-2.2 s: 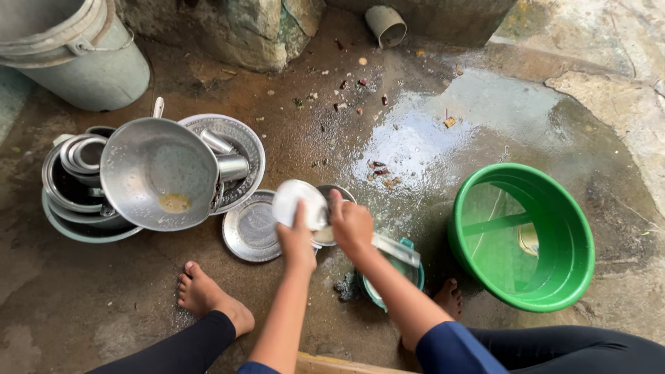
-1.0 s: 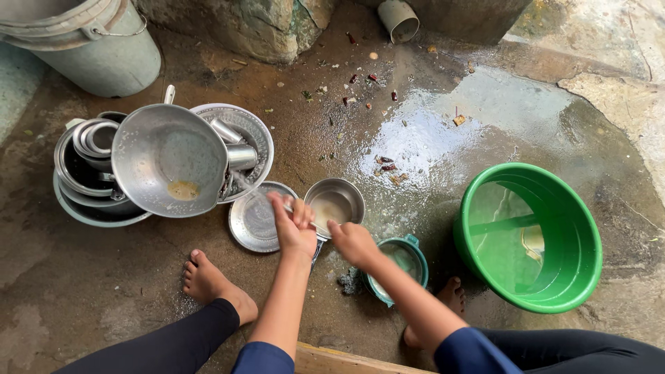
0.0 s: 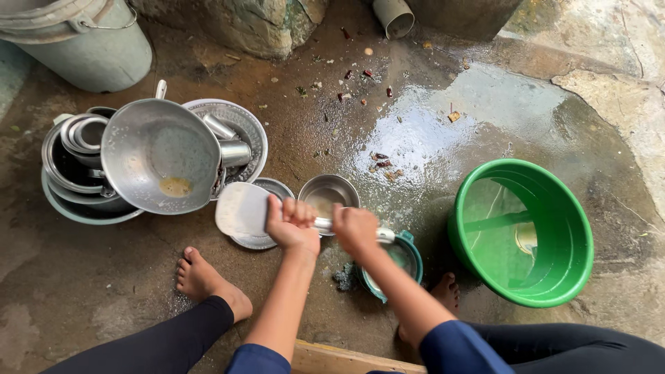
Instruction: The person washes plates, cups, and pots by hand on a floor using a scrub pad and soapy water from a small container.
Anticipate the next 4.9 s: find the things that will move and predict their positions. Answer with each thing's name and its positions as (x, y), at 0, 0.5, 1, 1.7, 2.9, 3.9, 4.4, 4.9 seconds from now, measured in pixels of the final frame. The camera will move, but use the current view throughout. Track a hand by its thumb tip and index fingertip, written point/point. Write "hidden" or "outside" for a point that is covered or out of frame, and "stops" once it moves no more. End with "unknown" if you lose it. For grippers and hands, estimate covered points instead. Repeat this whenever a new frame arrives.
steel spatula: (301, 221) (291, 226) (284, 233) (241, 220) (247, 206) stops
steel saucepan with black handle: (328, 202) (328, 202) (328, 202) (328, 202) (352, 192) (346, 207) (348, 204) (347, 194)
dark green-grey scrubber: (344, 277) (344, 277) (344, 277) (344, 277) (402, 242) hidden hidden (392, 230)
left hand: (266, 194)/(285, 220) (253, 205)/(272, 227) (304, 219)/(315, 225) (260, 210)/(262, 208) (318, 241)/(316, 225) (329, 244)/(322, 210) (326, 247)/(323, 200) (333, 216)/(332, 188)
right hand: (336, 203)/(344, 226) (370, 211)/(377, 233) (348, 218)/(359, 233) (390, 229)/(387, 235) (397, 254)/(407, 251) (379, 292)/(391, 282) (394, 279)/(394, 272) (381, 242)/(380, 242)

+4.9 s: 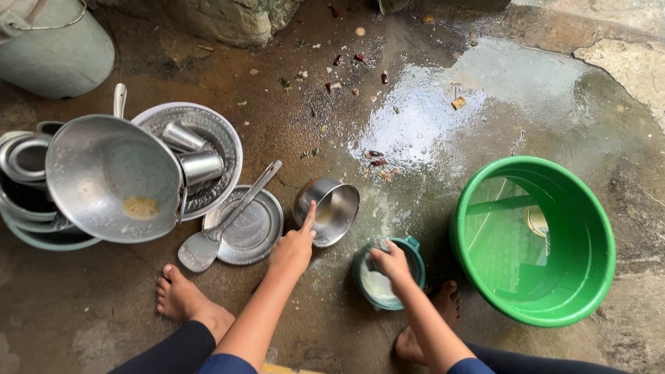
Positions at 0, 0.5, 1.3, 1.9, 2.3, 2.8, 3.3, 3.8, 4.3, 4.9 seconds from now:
steel saucepan with black handle: (327, 212) (325, 202) (333, 199) (316, 207) (321, 220) (316, 218) (316, 210) (322, 212) (315, 207) (317, 208)
dark green-grey scrubber: (380, 247) (321, 224) hidden hidden hidden hidden hidden hidden hidden hidden
left hand: (314, 235)/(313, 202) (298, 219)/(299, 193) (313, 222)/(310, 193) (316, 194)/(318, 184) (317, 191)/(317, 187) (324, 198)/(329, 186) (327, 186)/(329, 171) (319, 189)/(317, 162) (311, 186)/(320, 174) (315, 182)/(327, 176)
right hand: (372, 254)/(371, 253) (315, 243)/(313, 221) (304, 239)/(315, 217) (310, 250)/(308, 242) (318, 255)/(307, 239) (331, 241)/(318, 233) (315, 248)/(307, 234) (310, 256)/(310, 251) (297, 256)/(296, 232) (332, 244)/(320, 220)

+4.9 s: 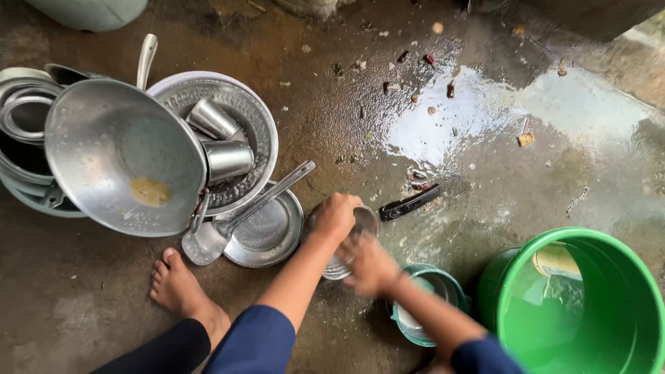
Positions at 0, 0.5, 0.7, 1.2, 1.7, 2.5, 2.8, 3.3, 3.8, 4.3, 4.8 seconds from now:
steel saucepan with black handle: (341, 239) (338, 247) (349, 244) (344, 253) (343, 262) (360, 251) (347, 252) (348, 253) (347, 253) (350, 255) (353, 253)
dark green-grey scrubber: hidden (369, 219) (365, 270) (369, 237) (356, 218) hidden hidden (340, 235) (333, 241) (327, 248) (337, 239)
left hand: (346, 211)/(360, 206) (362, 215)/(368, 211) (354, 210)/(365, 206) (340, 216)/(352, 209) (343, 225)/(348, 217) (334, 231)/(332, 222) (324, 225)/(325, 219) (317, 238)/(326, 218) (313, 247)/(322, 222) (320, 247)/(326, 225) (321, 242)/(331, 220)
right hand: (348, 282)/(340, 249) (379, 249)/(367, 233) (346, 283)/(342, 267) (359, 271)/(358, 254) (365, 244)/(359, 234) (335, 232)/(338, 230) (322, 232)/(323, 232) (324, 247)/(326, 234) (336, 256)/(351, 231) (329, 273)/(330, 267) (343, 258)/(336, 239)

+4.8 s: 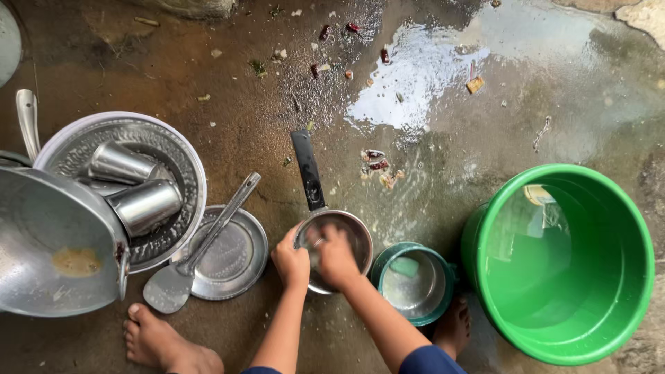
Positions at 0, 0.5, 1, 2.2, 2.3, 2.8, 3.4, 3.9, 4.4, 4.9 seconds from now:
steel saucepan with black handle: (332, 249) (334, 248) (345, 236) (364, 299) (368, 307) (351, 301) (359, 313) (346, 322) (335, 319) (333, 289)
dark green-grey scrubber: (315, 237) (332, 244) hidden hidden (376, 275) (320, 285) (335, 321) (354, 363) (415, 242) (389, 283)
left hand: (297, 248)/(302, 222) (298, 243)/(302, 216) (316, 259)/(301, 220) (327, 335)/(318, 261) (331, 337)/(322, 257) (281, 306)/(294, 260) (319, 304)/(313, 263) (300, 301)/(304, 265) (290, 307)/(313, 300) (299, 277)/(314, 261)
right hand: (325, 255)/(314, 237) (334, 263)/(337, 250) (336, 291)/(326, 272) (388, 304)/(384, 284) (381, 302)/(384, 287) (307, 288)/(309, 281) (344, 323)/(363, 298) outside/(348, 351) (412, 227)/(417, 239) (384, 293)/(390, 274)

